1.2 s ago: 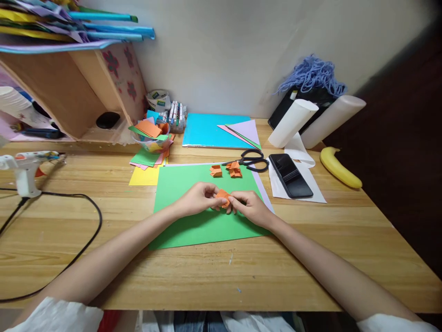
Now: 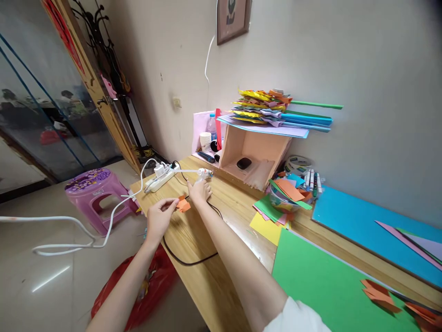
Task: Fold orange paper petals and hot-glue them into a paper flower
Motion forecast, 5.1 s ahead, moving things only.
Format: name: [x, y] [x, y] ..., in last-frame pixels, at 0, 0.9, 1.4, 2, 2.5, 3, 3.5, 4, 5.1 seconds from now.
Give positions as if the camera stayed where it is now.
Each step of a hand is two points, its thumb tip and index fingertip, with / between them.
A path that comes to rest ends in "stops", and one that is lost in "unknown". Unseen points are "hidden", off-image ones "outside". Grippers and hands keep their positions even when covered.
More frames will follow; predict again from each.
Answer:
white hot glue gun: [204, 176] [297, 242] [373, 290] [359, 286] [358, 287] [358, 285] [357, 284] [360, 284] [399, 288]
folded orange paper petal: [183, 204] [243, 224] [299, 256] [293, 253] [292, 255] [292, 255] [292, 254] [292, 252] [300, 254]
left hand: [179, 201]/[179, 201] [240, 218]/[238, 221] [294, 249]/[291, 251] [293, 246]/[286, 248] [294, 248]/[284, 248] [294, 248]/[284, 247] [295, 246]/[285, 245] [296, 245]/[284, 245] [302, 249]/[299, 245]
right hand: [191, 181]/[202, 182] [296, 259]/[287, 255] [356, 314]/[340, 306] [350, 313]/[335, 304] [348, 313]/[339, 310] [348, 312]/[339, 309] [347, 309]/[338, 307] [348, 309]/[340, 305] [372, 301]/[352, 284]

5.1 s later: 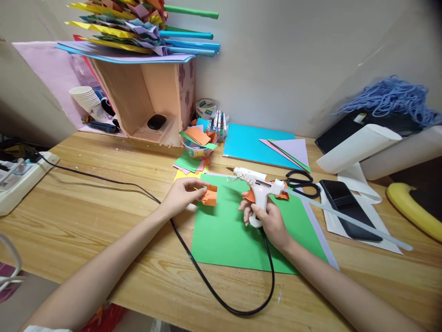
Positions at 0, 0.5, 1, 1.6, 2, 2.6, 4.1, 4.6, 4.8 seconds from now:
white hot glue gun: [259, 187] [249, 190] [252, 189] [253, 190] [249, 190] [246, 191] [253, 190] [254, 191] [249, 199]
folded orange paper petal: [210, 196] [223, 209] [226, 210] [225, 211] [228, 219] [229, 218] [229, 215] [212, 199] [205, 194]
left hand: [210, 191]/[210, 187] [220, 204]/[222, 202] [221, 206]/[225, 203] [225, 207]/[221, 203] [229, 215]/[227, 209] [228, 215]/[228, 209] [231, 214]/[232, 209] [214, 193]/[212, 194] [206, 188]/[203, 191]
right hand: [251, 203]/[243, 196] [231, 217]/[234, 204] [230, 215]/[236, 201] [237, 209]/[237, 198] [232, 214]/[234, 200] [230, 217]/[232, 201] [235, 208]/[239, 197] [245, 205]/[239, 202] [239, 214]/[236, 220]

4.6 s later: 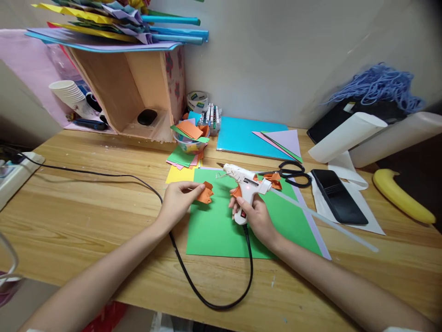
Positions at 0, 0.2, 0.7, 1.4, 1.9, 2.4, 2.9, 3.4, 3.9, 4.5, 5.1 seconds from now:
white hot glue gun: [247, 184] [242, 192] [238, 197] [237, 198] [237, 196] [237, 196] [236, 195] [236, 196] [244, 188] [250, 183] [254, 183]
folded orange paper petal: [206, 193] [199, 189] [202, 192] [200, 191] [199, 191] [201, 192] [200, 191] [199, 190] [201, 191] [219, 208] [221, 203]
left hand: [207, 187]/[206, 188] [199, 183]/[196, 186] [200, 188]/[199, 191] [199, 187]/[198, 190] [198, 185]/[197, 188] [200, 187]/[199, 190] [199, 186]/[198, 190] [198, 184]/[197, 188] [203, 185]/[200, 188] [223, 199]/[217, 204] [225, 210]/[221, 209]
right hand: [237, 197]/[232, 194] [233, 207]/[229, 213] [230, 211]/[231, 220] [230, 211]/[232, 220] [230, 209]/[233, 219] [230, 210]/[233, 219] [231, 209]/[234, 219] [230, 208]/[234, 219] [232, 201]/[230, 202] [228, 200]/[234, 191] [230, 197]/[237, 189]

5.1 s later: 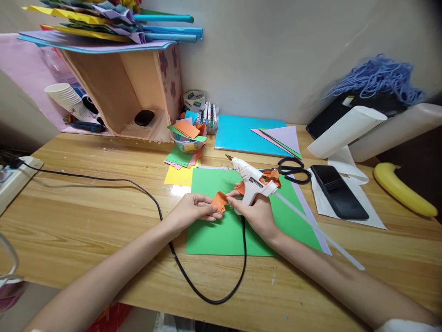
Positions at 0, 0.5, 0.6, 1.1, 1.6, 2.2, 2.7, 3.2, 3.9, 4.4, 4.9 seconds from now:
white hot glue gun: [253, 181] [248, 184] [248, 184] [243, 185] [244, 183] [243, 184] [247, 181] [290, 175] [301, 176] [254, 193] [252, 197]
folded orange paper petal: [220, 202] [218, 203] [218, 203] [218, 203] [218, 204] [220, 205] [218, 201] [220, 171] [222, 168] stops
folded orange paper petal: [252, 178] [252, 178] [252, 178] [252, 178] [252, 178] [252, 178] [252, 178] [252, 178] [250, 178] [214, 190] [214, 196]
left hand: [224, 209]/[220, 208] [222, 207]/[220, 206] [222, 207]/[220, 206] [223, 204]/[219, 206] [222, 206]/[218, 210] [220, 201]/[220, 209] [217, 197]/[217, 204] [221, 166]/[219, 169] [248, 176]/[242, 179] [214, 184]/[212, 187] [215, 189]/[212, 191]
right hand: [229, 196]/[236, 187] [228, 201]/[228, 198] [227, 201]/[228, 198] [227, 202]/[226, 197] [225, 201]/[229, 196] [223, 202]/[227, 196] [230, 194]/[232, 190] [273, 184]/[262, 187] [287, 188]/[271, 191] [250, 207]/[247, 214] [250, 212]/[250, 218]

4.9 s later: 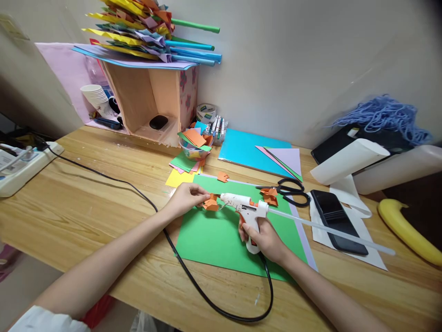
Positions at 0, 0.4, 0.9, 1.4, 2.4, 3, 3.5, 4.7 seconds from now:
white hot glue gun: [247, 210] [246, 210] [246, 210] [247, 209] [261, 204] stops
folded orange paper petal: [211, 203] [212, 204] [211, 204] [211, 203] [228, 210] [228, 213] [233, 225] [232, 219]
left hand: [212, 197]/[209, 198] [212, 198]/[210, 199] [211, 198]/[209, 199] [211, 197]/[209, 197] [223, 207]/[226, 203] [227, 209]/[227, 208] [232, 219]/[232, 217] [233, 212]/[224, 214]
right hand: [242, 225]/[242, 230] [241, 225]/[244, 233] [241, 225]/[243, 231] [242, 223]/[244, 229] [240, 220]/[244, 210] stops

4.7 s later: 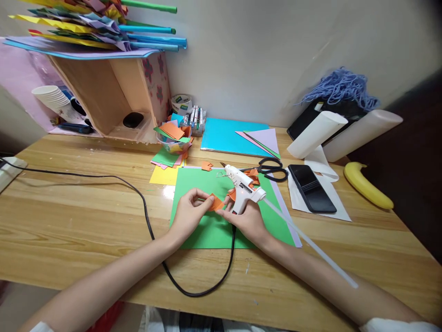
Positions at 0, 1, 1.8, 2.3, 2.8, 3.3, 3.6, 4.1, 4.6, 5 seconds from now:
white hot glue gun: [242, 186] [242, 186] [231, 202] [232, 202] [232, 200] [232, 200] [231, 201] [230, 199] [243, 185] [244, 185]
folded orange paper petal: [217, 205] [210, 208] [195, 195] [196, 196] [195, 194] [195, 194] [195, 193] [193, 190] [206, 199] [214, 208]
left hand: [216, 198]/[209, 201] [213, 200]/[211, 204] [193, 192]/[194, 194] [193, 192]/[195, 194] [194, 190]/[195, 193] [194, 189]/[194, 192] [194, 187]/[194, 191] [194, 185]/[192, 189] [207, 192]/[205, 195] [215, 199]/[213, 204]
right hand: [219, 211]/[228, 197] [226, 201]/[227, 194] [224, 214]/[224, 219] [225, 214]/[225, 218] [225, 211]/[221, 207] [225, 213]/[222, 211] [225, 212]/[222, 212] [225, 212]/[223, 214] [223, 200]/[229, 190] [223, 203]/[230, 192]

